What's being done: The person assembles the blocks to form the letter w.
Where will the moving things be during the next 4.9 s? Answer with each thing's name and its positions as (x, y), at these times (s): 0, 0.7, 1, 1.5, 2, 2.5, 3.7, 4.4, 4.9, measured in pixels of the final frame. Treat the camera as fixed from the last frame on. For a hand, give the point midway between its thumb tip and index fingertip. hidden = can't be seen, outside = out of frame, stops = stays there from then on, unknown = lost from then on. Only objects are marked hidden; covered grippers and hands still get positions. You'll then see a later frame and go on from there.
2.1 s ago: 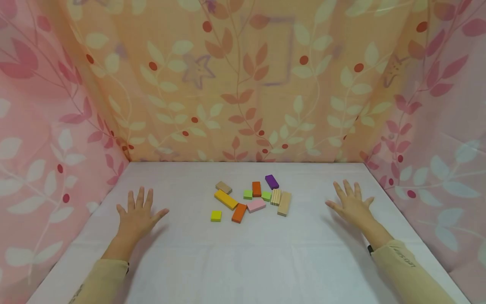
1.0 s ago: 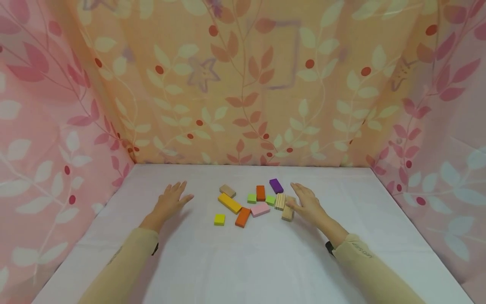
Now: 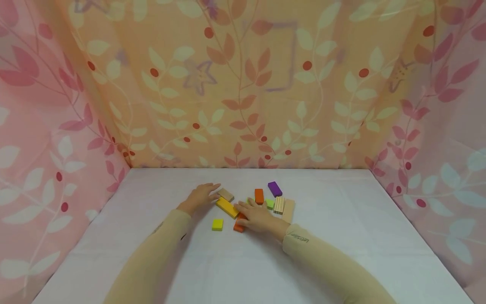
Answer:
short plain wooden block: (226, 195) (227, 196) (222, 193) (201, 203) (200, 230) (202, 229) (202, 227) (201, 227) (202, 223)
long yellow block: (226, 207) (226, 207) (226, 207) (226, 207) (226, 207) (227, 206) (227, 237) (219, 250) (212, 245)
left hand: (218, 192) (222, 195) (216, 193) (196, 205) (195, 225) (197, 228) (197, 226) stops
right hand: (233, 215) (229, 217) (229, 216) (229, 215) (229, 216) (231, 218) (233, 247) (224, 256) (214, 255)

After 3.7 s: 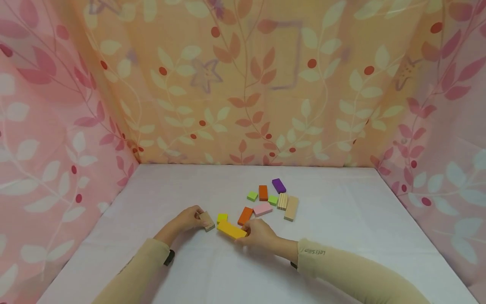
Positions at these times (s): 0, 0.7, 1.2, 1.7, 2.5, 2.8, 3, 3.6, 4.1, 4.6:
long yellow block: (232, 231) (223, 243) (217, 238) stops
small yellow square block: (222, 218) (222, 218) (222, 218) (222, 218) (222, 218) (222, 218) (222, 218) (222, 220) (230, 223) (233, 243)
right hand: (237, 241) (229, 249) (219, 248) (218, 247) (218, 247) (223, 228) (225, 220) (222, 223) (229, 227) (233, 247)

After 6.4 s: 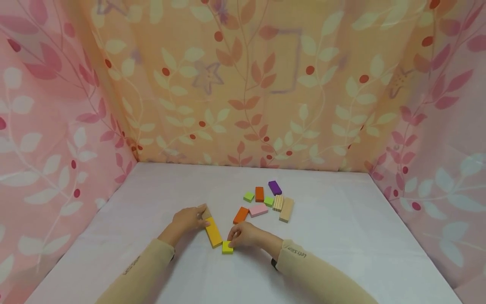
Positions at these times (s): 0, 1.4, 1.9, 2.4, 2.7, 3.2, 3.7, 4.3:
orange block: (241, 216) (241, 216) (241, 217) (241, 217) (241, 216) (239, 216) (247, 212) (241, 233)
right hand: (227, 247) (226, 245) (237, 223) (242, 215) (241, 217) (238, 217) (246, 211) (241, 231)

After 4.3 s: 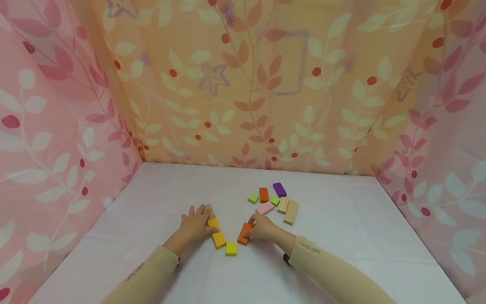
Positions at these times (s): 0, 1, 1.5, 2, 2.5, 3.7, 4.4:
pink block: (264, 209) (264, 209) (264, 209) (264, 209) (264, 208) (257, 205) (251, 217)
right hand: (245, 232) (243, 234) (243, 234) (250, 227) (265, 212) (257, 205) (249, 216)

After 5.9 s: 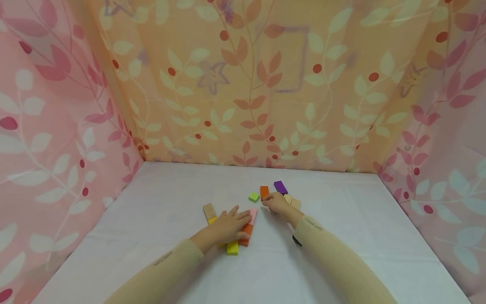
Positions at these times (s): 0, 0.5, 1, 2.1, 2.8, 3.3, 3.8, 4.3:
small green square block: (254, 198) (254, 197) (257, 197) (262, 205) stops
right hand: (262, 204) (254, 197) (257, 198) (261, 206) (260, 206) (259, 207) (260, 207) (263, 205)

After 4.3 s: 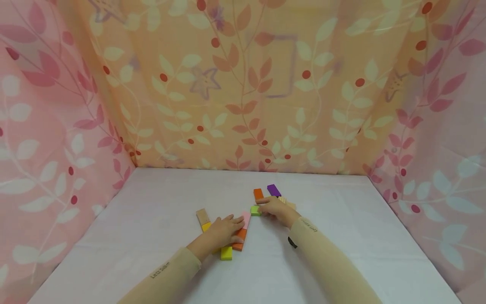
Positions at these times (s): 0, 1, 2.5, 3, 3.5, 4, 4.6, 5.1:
orange block: (258, 195) (258, 196) (264, 198) (265, 212) (265, 224) stops
right hand: (256, 208) (258, 193) (264, 193) (265, 207) (264, 219) stops

